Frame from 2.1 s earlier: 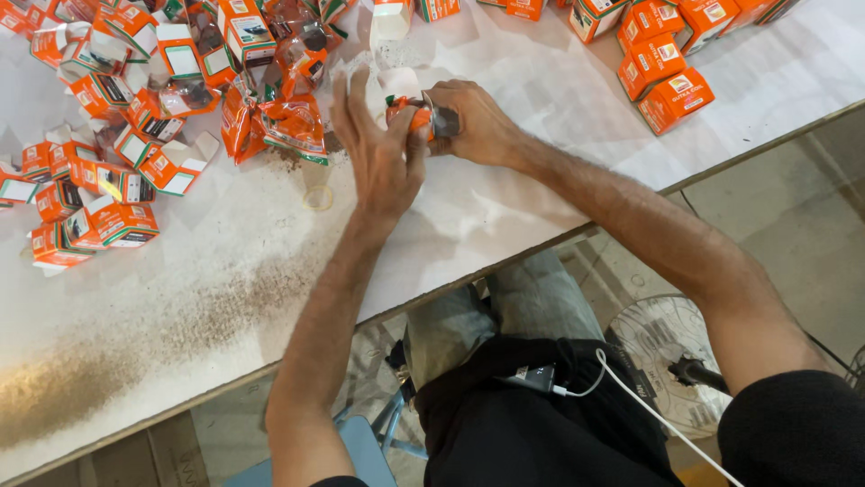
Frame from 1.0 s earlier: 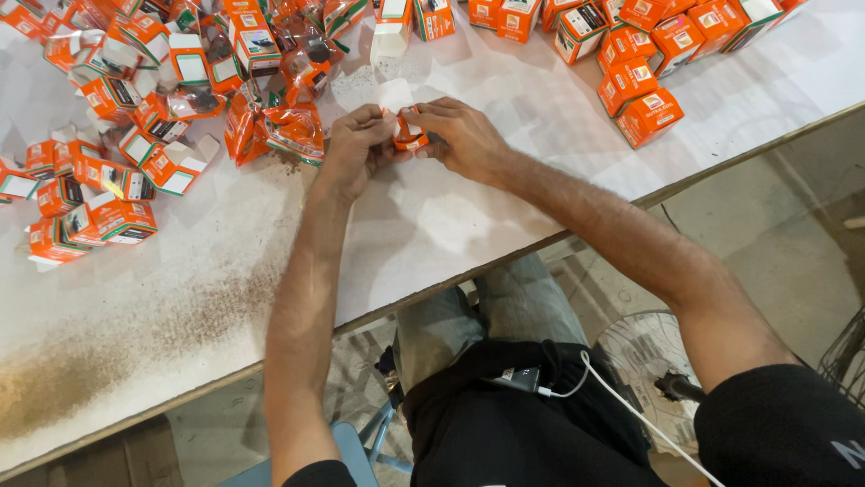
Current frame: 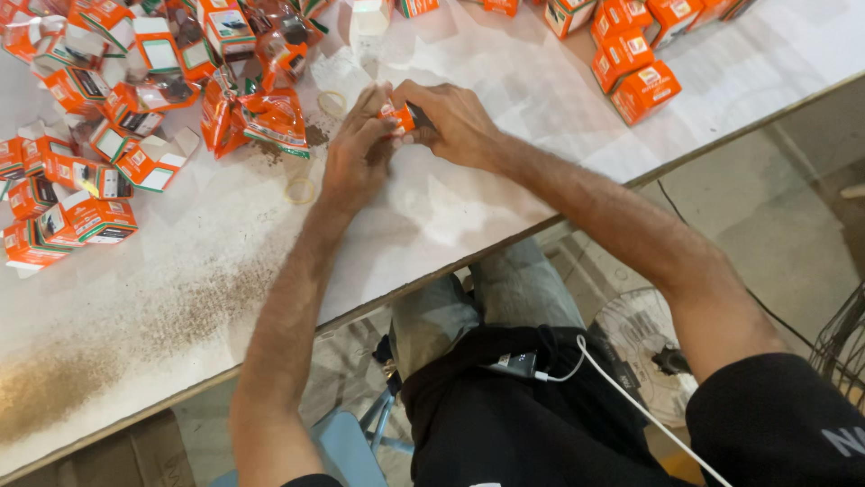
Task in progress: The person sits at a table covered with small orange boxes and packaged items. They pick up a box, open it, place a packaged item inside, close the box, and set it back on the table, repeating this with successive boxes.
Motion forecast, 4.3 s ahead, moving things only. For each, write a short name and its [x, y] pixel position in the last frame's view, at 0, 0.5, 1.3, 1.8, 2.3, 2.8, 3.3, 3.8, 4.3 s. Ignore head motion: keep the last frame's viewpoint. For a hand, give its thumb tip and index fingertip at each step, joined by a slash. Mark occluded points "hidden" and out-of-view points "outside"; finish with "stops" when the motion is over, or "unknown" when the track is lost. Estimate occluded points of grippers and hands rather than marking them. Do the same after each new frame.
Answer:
small orange box: [370, 11] [370, 11] [404, 112] [409, 118] [408, 113] [393, 119] stops
orange plastic packet with part: [276, 120] [276, 120] [306, 124] [391, 111] [395, 106] [391, 110] hidden hidden hidden
left hand: [396, 136]/[393, 124] [360, 28]/outside [316, 136]/[305, 117] [406, 129]/[389, 108] [394, 107]/[386, 96] [395, 108]/[392, 87] [381, 104]/[387, 92] [399, 127]/[392, 114] [394, 130]/[390, 113]
right hand: [401, 142]/[401, 103] [434, 79]/outside [412, 138]/[397, 92] [403, 151]/[399, 107] [403, 150]/[396, 99] [404, 146]/[393, 93] [406, 140]/[391, 99] [399, 145]/[409, 91] [402, 143]/[402, 102]

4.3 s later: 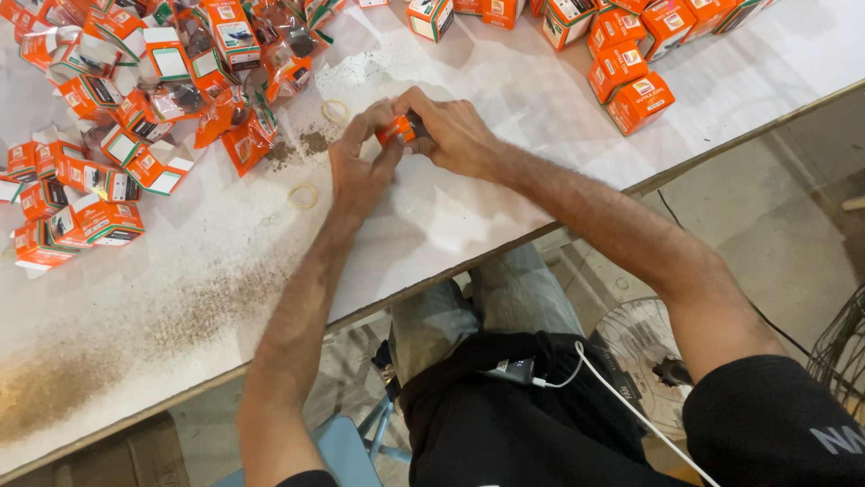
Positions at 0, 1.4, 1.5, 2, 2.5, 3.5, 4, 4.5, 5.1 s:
small orange box: hidden [411, 0] [411, 0] [397, 73] [359, 91] [399, 129] [391, 127] [373, 133] [382, 132]
orange plastic packet with part: [288, 65] [288, 65] [288, 65] [288, 65] [323, 81] [373, 119] [372, 123] [366, 127] hidden
right hand: [404, 151]/[404, 111] [454, 59]/[447, 10] [462, 53]/[453, 0] [418, 94]/[415, 42] [366, 98]/[363, 57] [405, 151]/[388, 115] [394, 153]/[381, 96] [398, 153]/[373, 121] [392, 149]/[391, 105]

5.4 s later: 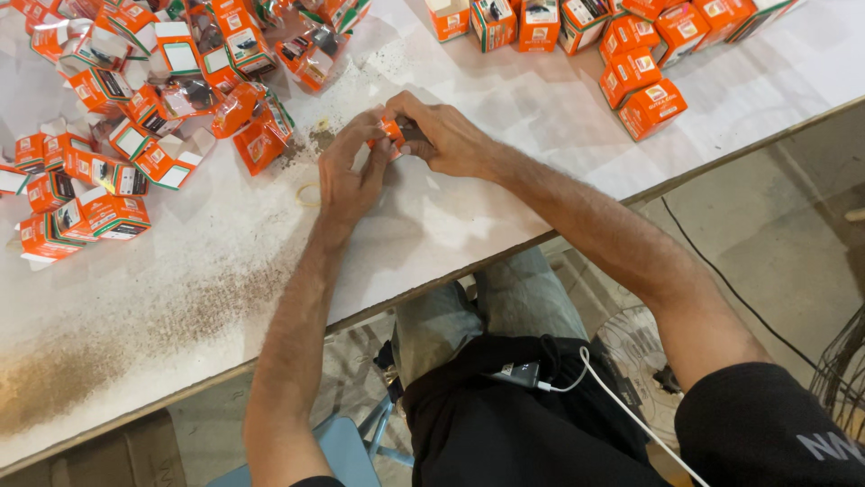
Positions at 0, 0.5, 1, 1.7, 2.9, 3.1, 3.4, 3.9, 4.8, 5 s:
small orange box: [449, 16] [449, 16] [426, 66] [414, 125] [393, 128] [394, 129] [398, 123] [390, 122] hidden hidden
small orange box: hidden hidden hidden hidden hidden hidden hidden hidden [399, 109] [388, 123]
orange plastic packet with part: [309, 57] [309, 57] [309, 57] [386, 116] [389, 120] hidden hidden hidden hidden hidden
left hand: [387, 142]/[383, 134] [417, 90]/[406, 39] [371, 45]/[367, 19] [382, 133]/[373, 104] [369, 109]/[375, 109] [377, 111]/[381, 93] [390, 140]/[388, 115] [382, 160]/[391, 127] [383, 119]/[378, 104] [308, 140]/[290, 106]
right hand: [401, 150]/[389, 113] [455, 46]/outside [419, 94]/[430, 40] [400, 157]/[398, 118] [405, 148]/[390, 114] [400, 148]/[391, 109] [394, 145]/[413, 97] [408, 143]/[401, 121] [393, 138]/[392, 90] [392, 148]/[388, 94]

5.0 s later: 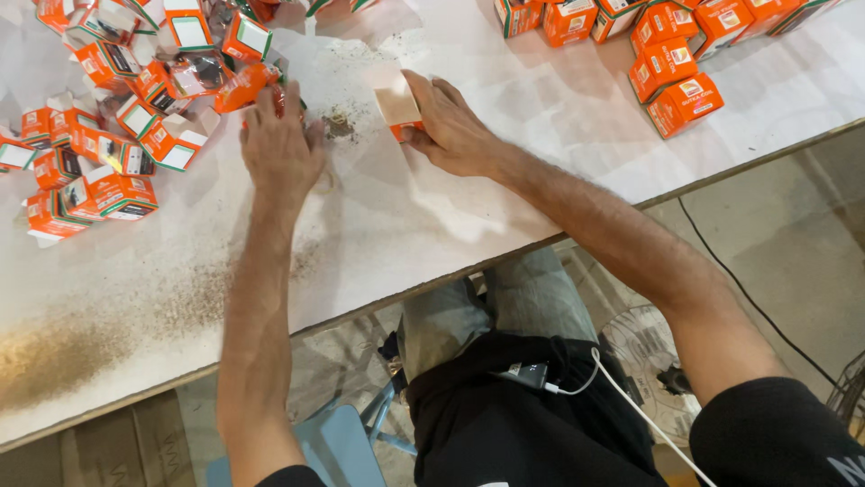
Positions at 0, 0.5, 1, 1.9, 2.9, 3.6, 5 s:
small orange box: [403, 108] [406, 113] [413, 119] [403, 118] [407, 110] outside hidden
small orange box: hidden hidden hidden hidden outside outside [439, 56]
orange plastic packet with part: [280, 103] [356, 110] [395, 114] [402, 108] hidden hidden hidden
left hand: [320, 123]/[301, 88] [360, 126]/[345, 107] [400, 117]/[395, 108] [383, 99]/[385, 109] [404, 118]/[399, 100] [387, 106]/[380, 83] [406, 12]/outside
right hand: [405, 135]/[404, 78] [414, 147]/[409, 102] [409, 151]/[406, 102] [418, 136]/[405, 86] [414, 135]/[416, 81] [447, 33]/outside [431, 84]/[439, 33]

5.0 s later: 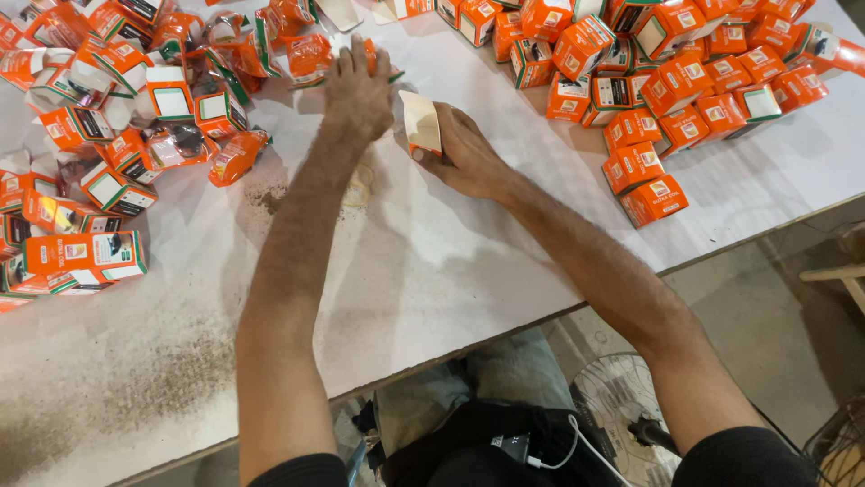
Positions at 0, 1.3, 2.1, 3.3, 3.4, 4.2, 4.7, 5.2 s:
small orange box: [423, 130] [403, 184] [389, 188] [418, 142] [460, 100] hidden hidden hidden
small orange box: [84, 253] [84, 253] [84, 253] [84, 253] [84, 253] [408, 184] [419, 192] [419, 195]
orange plastic packet with part: [370, 58] [389, 183] [388, 181] hidden hidden hidden hidden hidden
orange plastic packet with part: [236, 156] [236, 156] [236, 156] [236, 156] [236, 156] [251, 148] [396, 187] [395, 179]
left hand: [391, 83]/[386, 36] [387, 179]/[381, 172] [367, 166]/[373, 170] [304, 217]/[297, 170] [202, 231]/[170, 175] [276, 159]/[255, 138] [389, 189]/[384, 165] [389, 169]/[370, 147]
right hand: [415, 154]/[423, 108] [394, 213]/[400, 174] [400, 206]/[390, 170] [432, 173]/[418, 153] [435, 155]/[434, 107] [397, 195]/[393, 152] [401, 212]/[399, 171] [396, 213]/[399, 175]

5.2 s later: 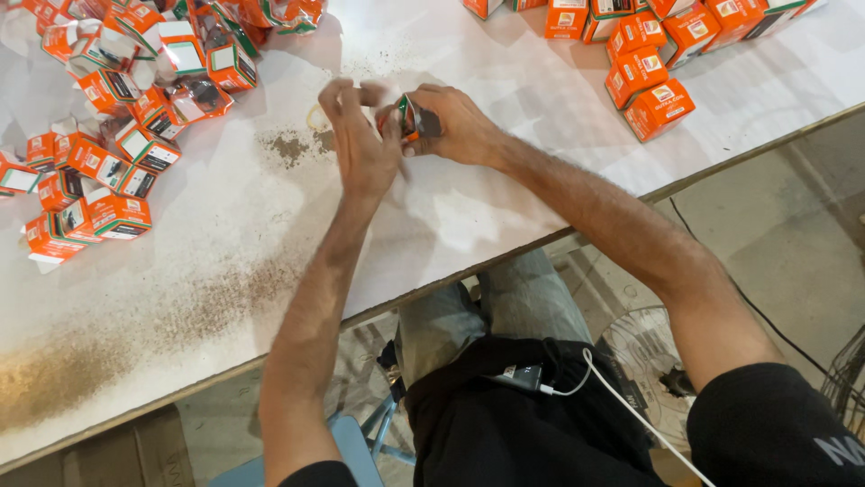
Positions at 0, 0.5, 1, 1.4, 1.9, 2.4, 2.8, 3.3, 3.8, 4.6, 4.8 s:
small orange box: [416, 123] [395, 128] [401, 124] [405, 128] hidden hidden hidden hidden hidden hidden hidden
small orange box: [231, 66] [231, 66] [231, 66] [231, 66] [231, 66] [259, 65] [396, 107] [399, 114] [415, 124] [396, 132] [397, 132]
orange plastic packet with part: [199, 99] [199, 99] [199, 99] [199, 99] [199, 99] [199, 99] [199, 99] [249, 70] [392, 115] stops
left hand: [394, 113]/[374, 92] [374, 117]/[384, 116] [396, 137]/[392, 118] [395, 136]/[396, 126] [283, 111]/[252, 74] [282, 108]/[255, 61] [381, 114]/[371, 61] [292, 83]/[257, 43] [390, 133]/[389, 109] [381, 118]/[388, 103] [372, 111]/[378, 110]
right hand: [403, 157]/[403, 117] [410, 153]/[396, 110] [403, 149]/[409, 98] [406, 153]/[400, 113] [442, 81]/[452, 16] [403, 144]/[399, 76] [401, 139]/[404, 75] [406, 141]/[397, 91] [414, 155]/[400, 111] [411, 145]/[395, 112] [411, 147]/[395, 115]

